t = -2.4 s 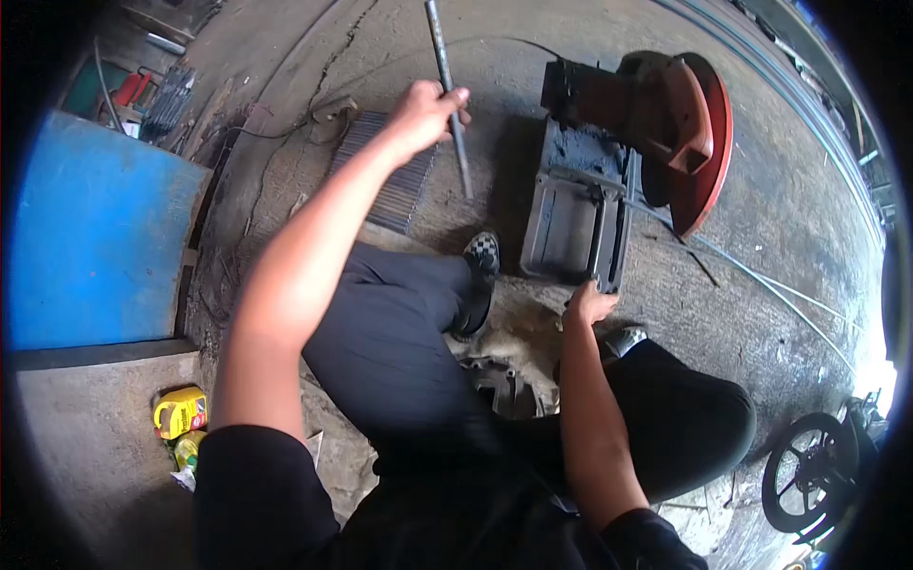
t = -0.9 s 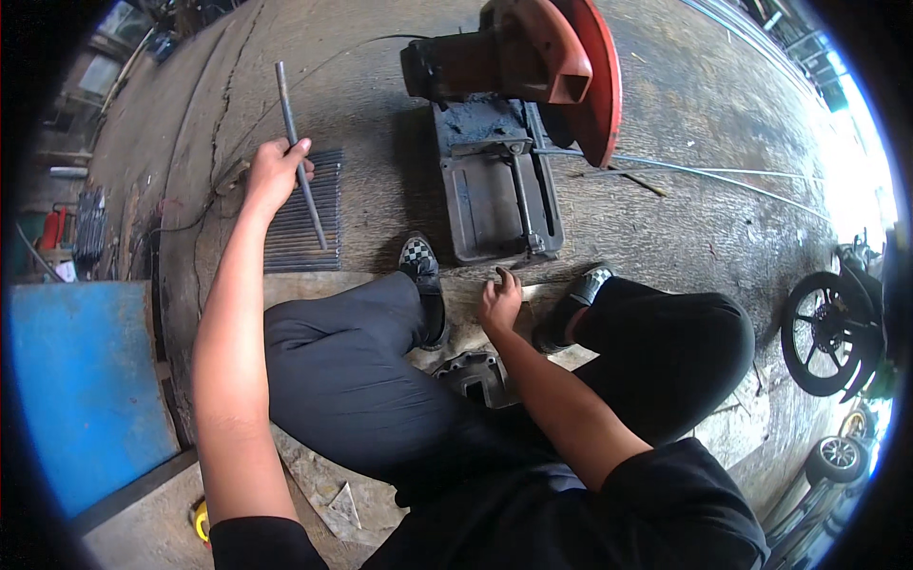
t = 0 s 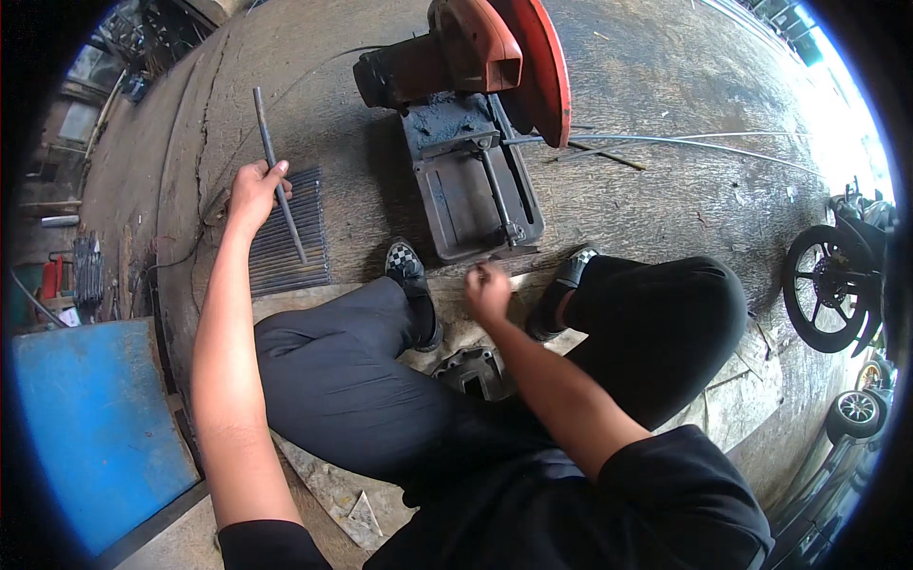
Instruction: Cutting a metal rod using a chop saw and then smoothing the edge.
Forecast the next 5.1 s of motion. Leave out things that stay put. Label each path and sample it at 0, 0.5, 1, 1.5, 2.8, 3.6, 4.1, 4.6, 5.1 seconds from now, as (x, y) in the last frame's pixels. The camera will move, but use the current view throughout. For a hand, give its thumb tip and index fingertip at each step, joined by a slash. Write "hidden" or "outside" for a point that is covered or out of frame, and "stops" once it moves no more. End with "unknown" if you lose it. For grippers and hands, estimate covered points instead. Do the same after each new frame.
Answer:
left hand: (285, 161)/(284, 179) (280, 172)/(279, 188) (288, 173)/(284, 191) (288, 174)/(286, 191) (293, 174)/(289, 188) (293, 165)/(292, 179) (292, 170)/(289, 184) (298, 170)/(293, 184) (291, 181)/(289, 194)
right hand: (471, 263)/(485, 259) (522, 244)/(519, 243) (537, 248)/(529, 252) (434, 326)/(442, 327) (474, 289)/(490, 284) (432, 348)/(440, 339) (515, 242)/(527, 247) (445, 319)/(457, 308) (538, 239)/(534, 240)

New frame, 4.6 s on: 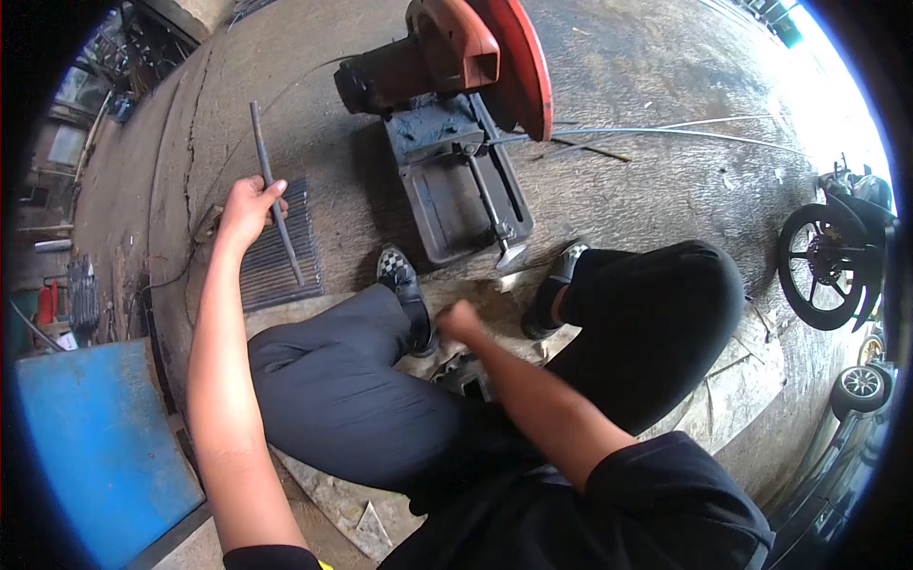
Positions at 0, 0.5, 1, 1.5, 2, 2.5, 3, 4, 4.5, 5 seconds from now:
short dark metal rod: (272, 192) (268, 203) (268, 205) (270, 201) (274, 201) (299, 185) (330, 192) (351, 183) stops
long steel rod: (666, 130) (666, 130) (666, 130) (666, 130) (666, 130) (666, 130) (638, 119) (636, 119) (632, 129) (633, 128)
left hand: (284, 181)/(280, 194) (278, 192)/(276, 205) (279, 193)/(275, 206) (280, 187)/(278, 200) (285, 189)/(281, 204) (312, 183)/(303, 194) (335, 206)/(320, 214) (355, 197)/(343, 205) stops
right hand: (440, 323)/(452, 311) (528, 236)/(524, 238) (466, 272)/(488, 272) (467, 270)/(470, 281) (510, 241)/(509, 247) (496, 245)/(504, 238) (502, 165)/(491, 146) (502, 161)/(494, 146) (545, 148)/(541, 142) (543, 146)/(532, 144)

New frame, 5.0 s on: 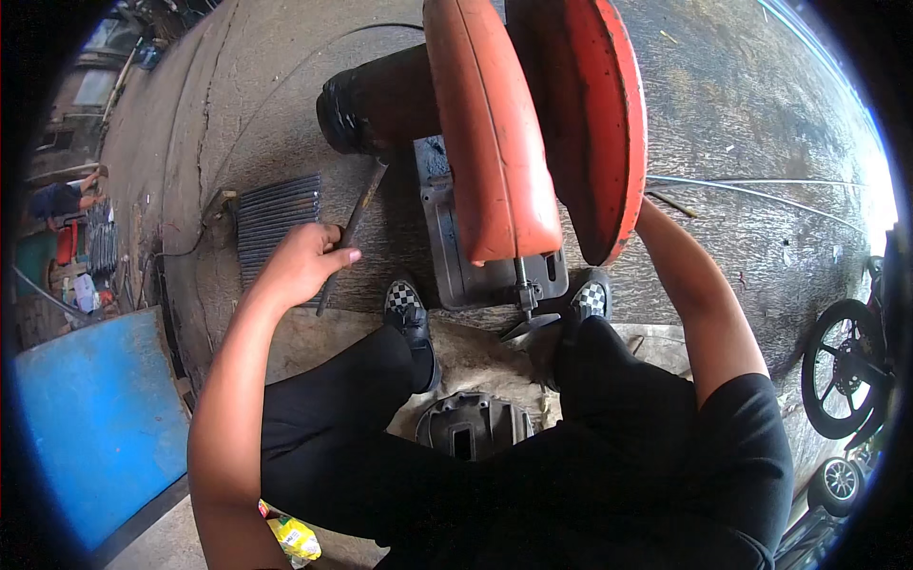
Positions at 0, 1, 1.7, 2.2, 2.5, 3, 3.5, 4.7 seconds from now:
right hand: (601, 179)/(589, 171) (567, 192)/(555, 182) (516, 194)/(514, 187) (541, 195)/(538, 184) (577, 186)/(574, 176) (614, 181)/(603, 171) (609, 177)/(594, 170) (605, 187)/(601, 174)

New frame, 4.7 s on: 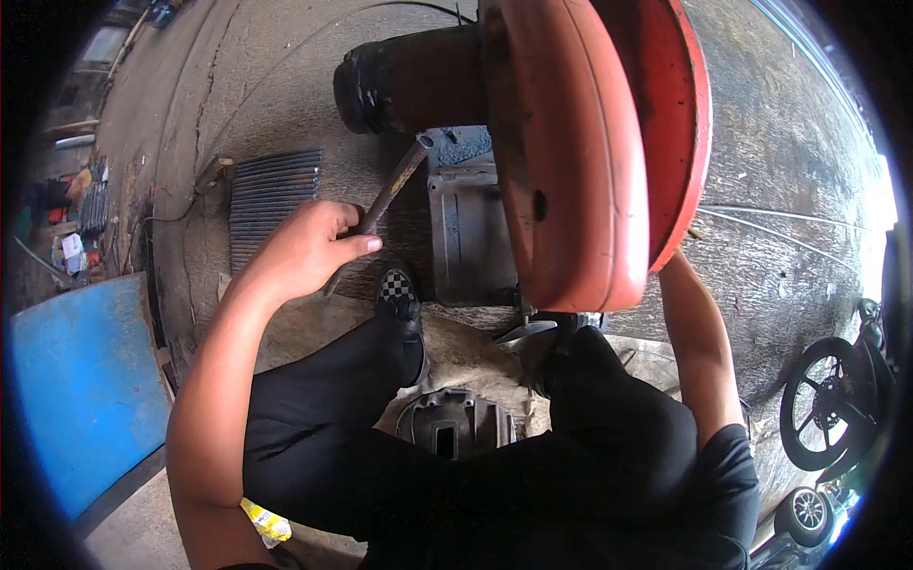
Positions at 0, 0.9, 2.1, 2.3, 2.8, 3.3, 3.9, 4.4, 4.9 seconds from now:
short dark metal rod: (369, 219) (341, 227) (325, 227) (333, 231) (309, 232) (311, 228) (306, 227) stops
long steel rod: (725, 217) (706, 208) (717, 235) stops
red chop saw: (535, 140) (535, 140) (535, 140) (535, 140) (535, 140) (513, 138) (519, 133) (502, 140) (501, 139)
vise screw handle: (525, 332) (525, 332) (525, 332) (525, 332) (528, 319) (520, 323) (521, 319) (500, 320) (501, 322)
left hand: (372, 243)/(343, 250) (349, 246)/(328, 249) (334, 241)/(319, 241) (344, 241)/(331, 244) (319, 244)/(309, 249) (321, 244)/(312, 247) (318, 241)/(307, 245) stops
right hand: (615, 197)/(613, 184) (593, 190)/(596, 184) (632, 310)/(641, 294) (555, 315)/(572, 299) (510, 297)/(539, 298) (510, 294)/(535, 295) (523, 291)/(532, 290) (492, 297)/(510, 300) (490, 299)/(516, 306)

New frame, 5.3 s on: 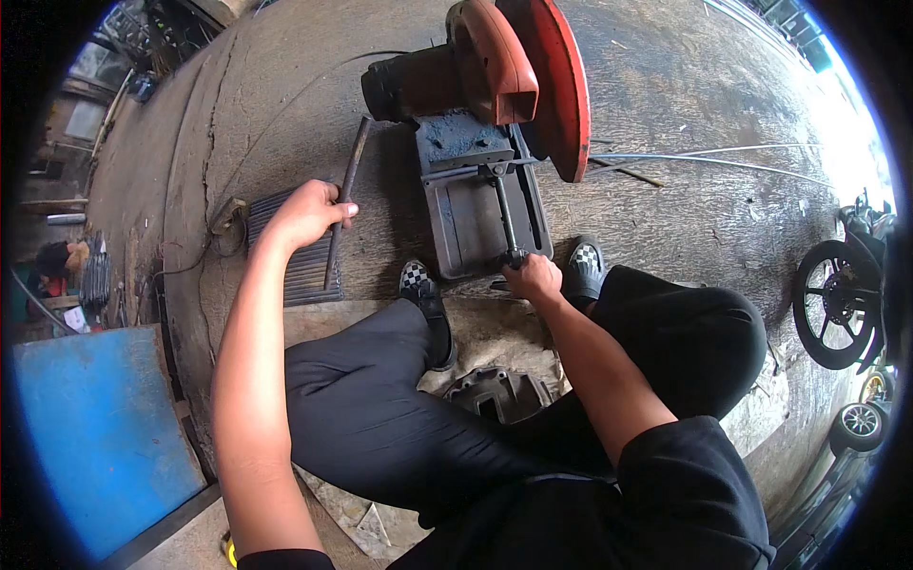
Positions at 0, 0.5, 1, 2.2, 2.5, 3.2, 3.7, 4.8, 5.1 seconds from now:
short dark metal rod: (344, 201) (349, 201) (401, 224) (421, 200) (413, 202) (422, 196) (444, 189) stops
left hand: (354, 209)/(346, 219) (359, 209)/(349, 217) (403, 231)/(394, 224) (422, 210)/(425, 195) (412, 204)/(398, 207) (399, 201)/(399, 200) (412, 192)/(411, 194) (422, 189)/(419, 192) (423, 191)/(420, 194)
right hand: (505, 268)/(522, 270) (513, 269)/(538, 270) (543, 245)/(554, 232) (556, 171)/(557, 163) (515, 180)/(513, 172) (551, 164)/(546, 155) (575, 166)/(571, 158) (588, 176)/(586, 169) (593, 155)/(590, 147)

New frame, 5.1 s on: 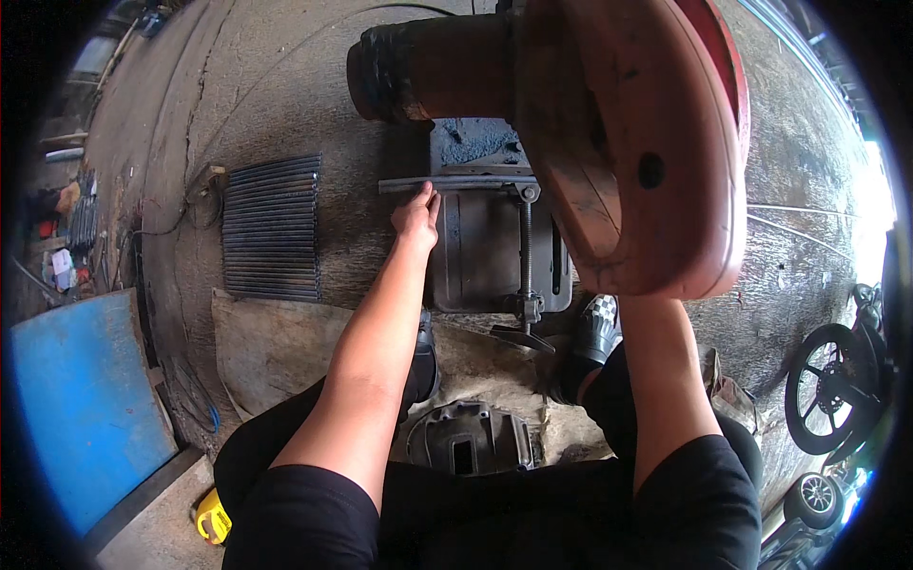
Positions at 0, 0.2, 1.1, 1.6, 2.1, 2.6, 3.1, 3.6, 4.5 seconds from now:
short dark metal rod: (461, 187) (463, 185) (455, 179) hidden hidden hidden hidden (445, 172) (475, 183)
red chop saw: (553, 128) (553, 124) (536, 198) (516, 254) (518, 277) (515, 286) (514, 281) (531, 184) (566, 106)
left hand: (431, 185)/(426, 187) (432, 184)/(428, 186) (427, 178)/(425, 181) (437, 198)/(433, 174) (435, 199)/(436, 179) (427, 186)/(440, 164) (419, 191)/(427, 172) (425, 176)/(424, 174) (433, 186)/(427, 185)
right hand: (647, 195)/(644, 181) (680, 134)/(675, 117) (691, 89)/(692, 58) (653, 213)/(671, 172) (638, 232)/(666, 191) (640, 229)/(670, 192) (646, 233)/(670, 194) (673, 42)/(666, 36) (577, 182)/(582, 162)

